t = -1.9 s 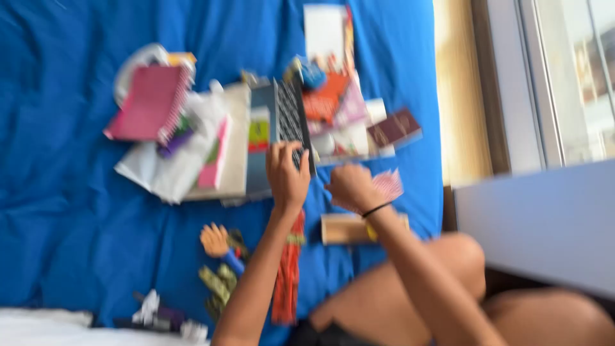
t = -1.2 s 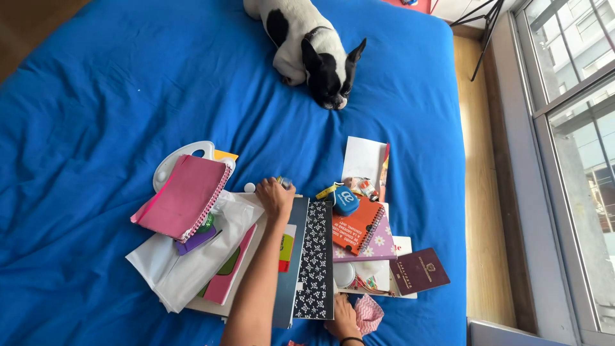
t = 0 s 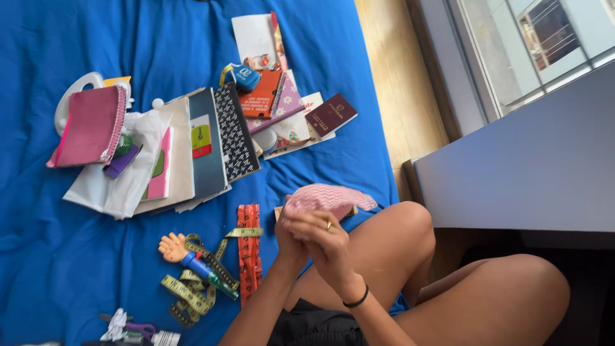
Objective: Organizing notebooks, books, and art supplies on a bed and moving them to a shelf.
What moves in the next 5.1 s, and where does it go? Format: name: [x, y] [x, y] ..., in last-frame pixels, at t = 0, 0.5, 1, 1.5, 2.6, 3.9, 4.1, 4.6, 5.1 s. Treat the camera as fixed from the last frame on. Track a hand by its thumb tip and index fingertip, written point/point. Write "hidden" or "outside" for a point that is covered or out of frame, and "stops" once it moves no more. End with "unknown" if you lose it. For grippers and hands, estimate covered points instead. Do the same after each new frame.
small glass jar with yellow lid: hidden hidden [293, 223] [308, 218] [320, 207] [308, 202] [302, 207] [311, 223] [311, 223]
pink patterned cloth: [325, 199] [306, 235] [332, 212] [321, 216] [338, 232] [362, 213] [357, 218] [305, 253] [305, 253]
left hand: [284, 199]/[302, 208] [293, 215]/[305, 218] [277, 205]/[295, 209] [293, 204]/[311, 209] [297, 203]/[326, 193] [309, 214]/[308, 197] [298, 214]/[296, 201] [240, 201]/[237, 197] [257, 201]/[251, 191]
right hand: [300, 235]/[291, 224] [285, 245]/[278, 231] [337, 195]/[327, 195] [315, 219]/[310, 198] [353, 234]/[351, 223] [379, 203]/[377, 196] [373, 209]/[370, 201] [264, 261]/[270, 253] [268, 255]/[260, 240]

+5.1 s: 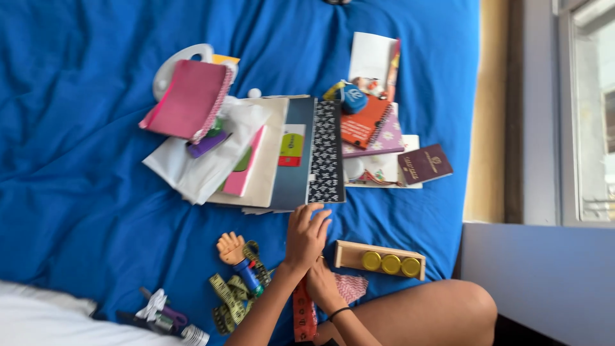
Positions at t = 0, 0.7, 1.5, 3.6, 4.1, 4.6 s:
white paint palette: [180, 63] [180, 63] [180, 63] [180, 63] [199, 67] [185, 120]
black notebook with white pattern: [327, 151] [289, 119] [310, 137] [294, 193] stops
blue-gray notebook with green label: [293, 152] [279, 123] [290, 134] [268, 205] stops
thick white book: hidden [314, 158] [321, 157] [311, 192] stops
left hand: [329, 220]/[327, 209] [265, 167]/[263, 153] [302, 183]/[294, 159] [263, 192]/[226, 178] [220, 80]/[210, 71] [200, 141]/[192, 115]

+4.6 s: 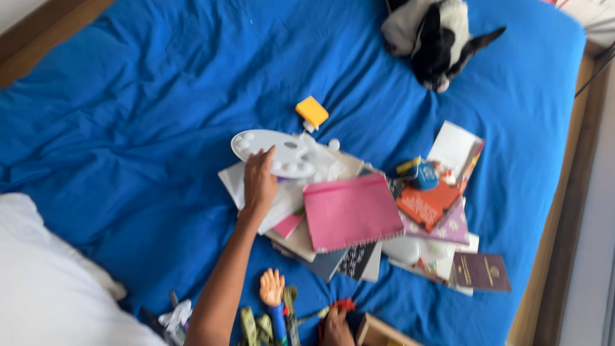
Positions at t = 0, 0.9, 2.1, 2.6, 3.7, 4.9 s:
small glass jar with yellow lid: [432, 345] [432, 345] [423, 342] outside outside outside
narrow wooden tray: [386, 334] [386, 334] [386, 334] [386, 334] [386, 334] [422, 338]
left hand: [270, 170]/[273, 146] [371, 332]/[372, 322] outside/[421, 340] outside/[434, 343] outside [375, 344]/[397, 320]
right hand: [328, 338]/[335, 319] outside outside outside outside outside

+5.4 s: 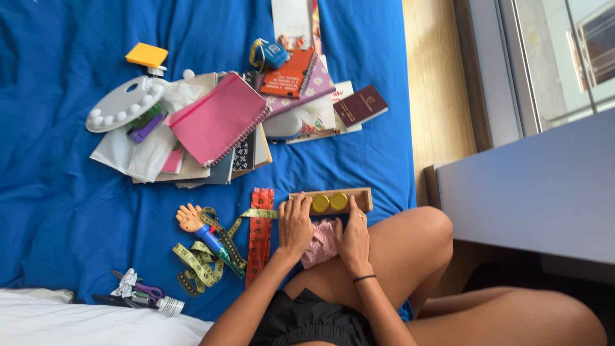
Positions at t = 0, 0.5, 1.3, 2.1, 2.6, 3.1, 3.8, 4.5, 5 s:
small glass jar with yellow lid: [301, 204] [301, 204] [301, 204] [301, 204] [301, 204] [301, 204] [301, 204] [433, 241] outside
small glass jar with yellow lid: [320, 203] [320, 203] [320, 203] [320, 203] [320, 203] [320, 203] [320, 203] [457, 259] outside
small glass jar with yellow lid: [338, 201] [338, 201] [338, 201] [338, 201] [338, 201] [338, 201] [338, 201] [486, 277] outside
narrow wooden tray: [330, 202] [333, 205] [333, 205] [333, 205] [333, 205] [333, 205] [325, 208] [510, 290] outside
pink spiral notebook: [218, 119] [218, 119] [175, 108] [211, 122] stops
black notebook with white pattern: [244, 153] [229, 130] [203, 91] [235, 184] stops
blue-gray notebook with green label: [221, 171] [212, 143] [198, 97] [215, 200] stops
thick white book: [261, 148] [261, 148] [206, 109] [253, 156] stops
purple floral notebook: [307, 87] [307, 87] [307, 87] [312, 97] [256, 46] [301, 85] [336, 137] stops
small orange spiral notebook: [288, 73] [288, 73] [288, 73] [300, 78] [261, 40] [292, 73] [324, 126] stops
left hand: [303, 211]/[307, 196] [256, 162]/[244, 135] [199, 144]/[178, 126] [304, 113]/[304, 87] [261, 80]/[245, 69] [293, 106]/[289, 81] [287, 220]/[287, 192] [413, 259]/[437, 215] outside
right hand: [337, 220]/[353, 198] [343, 220]/[354, 200] [345, 219]/[357, 198] [341, 182]/[361, 171] [338, 183]/[358, 172] [333, 175]/[353, 164] [353, 225]/[355, 191] [499, 322]/[528, 278] outside

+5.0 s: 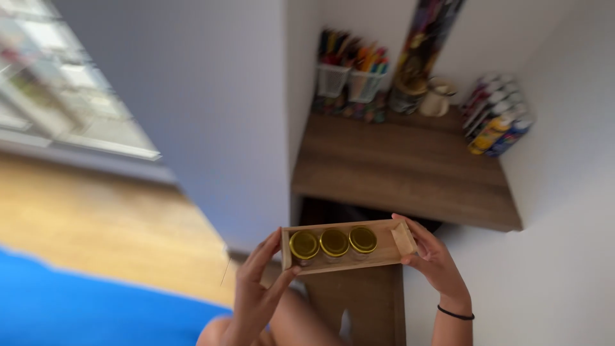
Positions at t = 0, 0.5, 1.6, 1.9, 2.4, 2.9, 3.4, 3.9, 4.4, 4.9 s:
small glass jar with yellow lid: [304, 246] [338, 137] [322, 121] stops
small glass jar with yellow lid: [333, 243] [357, 141] [338, 123] [342, 120] stops
small glass jar with yellow lid: [362, 240] [376, 143] [356, 126] stops
narrow wooden tray: [348, 246] [372, 136] [354, 112] [351, 112] [359, 111] stops
small round pink face charm: outside outside outside outside outside outside outside outside outside [301, 248]
left hand: [297, 268]/[279, 229] [336, 131]/[331, 121] [334, 117]/[326, 104] [334, 119]/[326, 106] [313, 242]/[313, 235] outside outside outside outside [312, 261]/[299, 243]
right hand: [404, 259]/[401, 217] [402, 157]/[410, 140] [384, 137]/[387, 114] [382, 139]/[386, 115] [374, 141]/[374, 128] outside outside outside [202, 333]/[201, 334] [317, 253]/[309, 233]

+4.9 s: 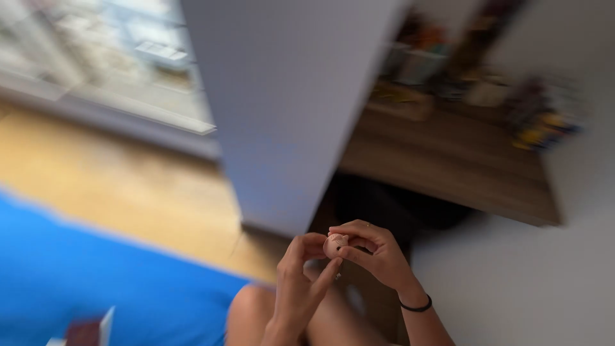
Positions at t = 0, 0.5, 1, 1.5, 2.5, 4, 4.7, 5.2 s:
small round pink face charm: [335, 246] [434, 97] [429, 87] [429, 87] outside outside hidden hidden
left hand: [338, 258]/[325, 237] [399, 154]/[398, 151] [402, 140]/[399, 138] [401, 142]/[399, 139] outside outside outside outside
right hand: [341, 249]/[333, 227] [422, 111]/[421, 100] [413, 108]/[416, 99] [417, 101]/[419, 98] outside outside outside outside

